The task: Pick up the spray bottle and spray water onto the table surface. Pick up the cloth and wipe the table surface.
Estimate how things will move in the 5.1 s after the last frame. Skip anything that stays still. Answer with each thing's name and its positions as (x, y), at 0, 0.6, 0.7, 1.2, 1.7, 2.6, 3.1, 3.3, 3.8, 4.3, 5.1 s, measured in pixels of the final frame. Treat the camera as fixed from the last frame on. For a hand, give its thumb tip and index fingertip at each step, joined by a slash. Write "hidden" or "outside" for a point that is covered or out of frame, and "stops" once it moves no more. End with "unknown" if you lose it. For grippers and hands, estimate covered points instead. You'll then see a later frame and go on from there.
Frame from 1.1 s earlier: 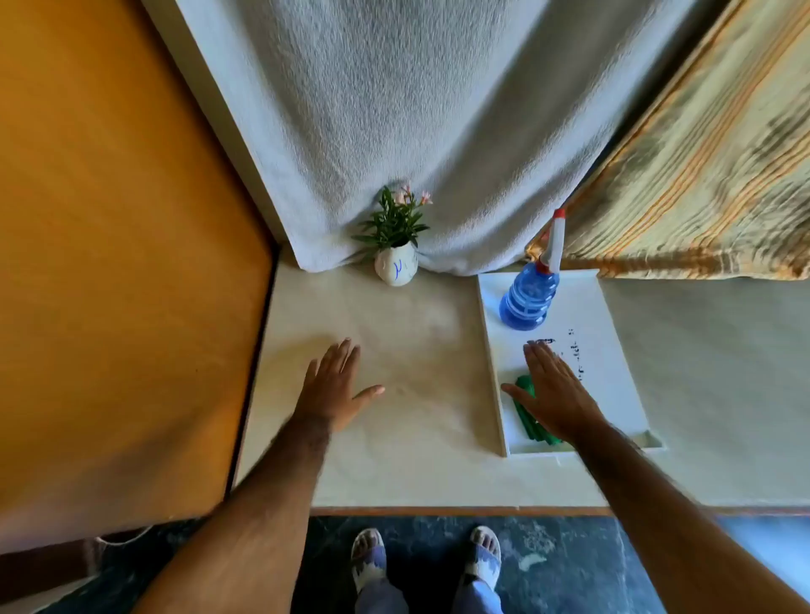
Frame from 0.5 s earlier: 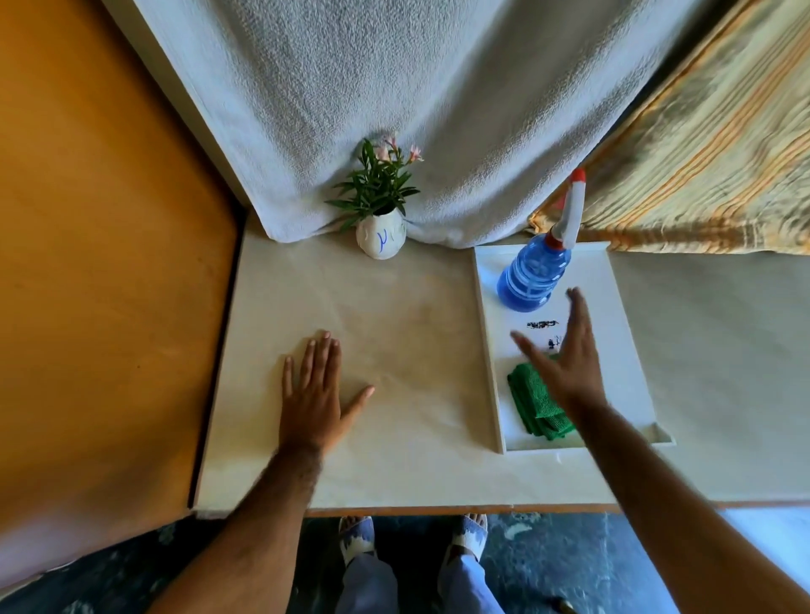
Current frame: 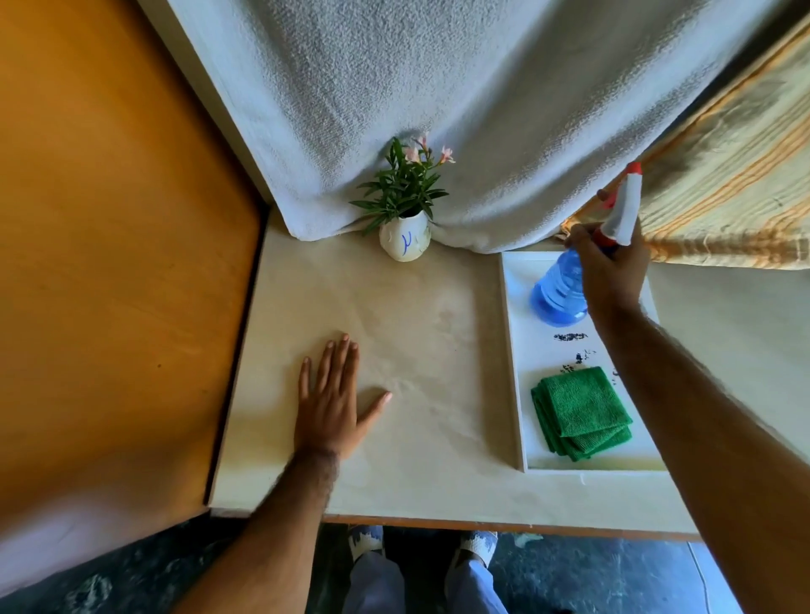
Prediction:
blue spray bottle: (571, 279) (447, 349) (446, 347) (447, 349) (563, 277) (578, 283) stops
folded green cloth: (581, 411) (581, 411) (581, 411) (581, 411) (581, 411) (581, 411) (566, 400) (559, 394) (378, 273) (382, 251) (396, 260)
right hand: (579, 232)/(588, 216) (399, 288)/(412, 297) (397, 278)/(414, 298) (405, 284)/(416, 293) (578, 229)/(580, 216) (558, 329)/(603, 311) (579, 449)/(576, 396) (587, 419)/(577, 379) (407, 282)/(387, 265) (415, 269)/(390, 256) (418, 274)/(400, 267)

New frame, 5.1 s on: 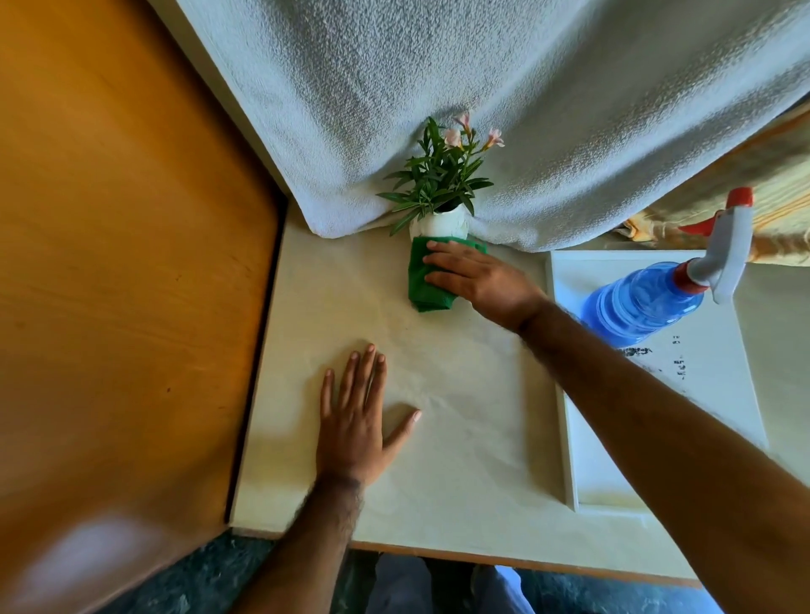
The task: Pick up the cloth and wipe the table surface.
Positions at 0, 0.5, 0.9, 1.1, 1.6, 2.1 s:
folded green cloth: (433, 273) (424, 277) (431, 268) (433, 282) (430, 303) (598, 414)
right hand: (454, 279)/(434, 272) (443, 276)/(426, 282) (450, 269)/(433, 268) (454, 290)/(436, 282) (471, 299)/(433, 280) (624, 417)/(607, 365)

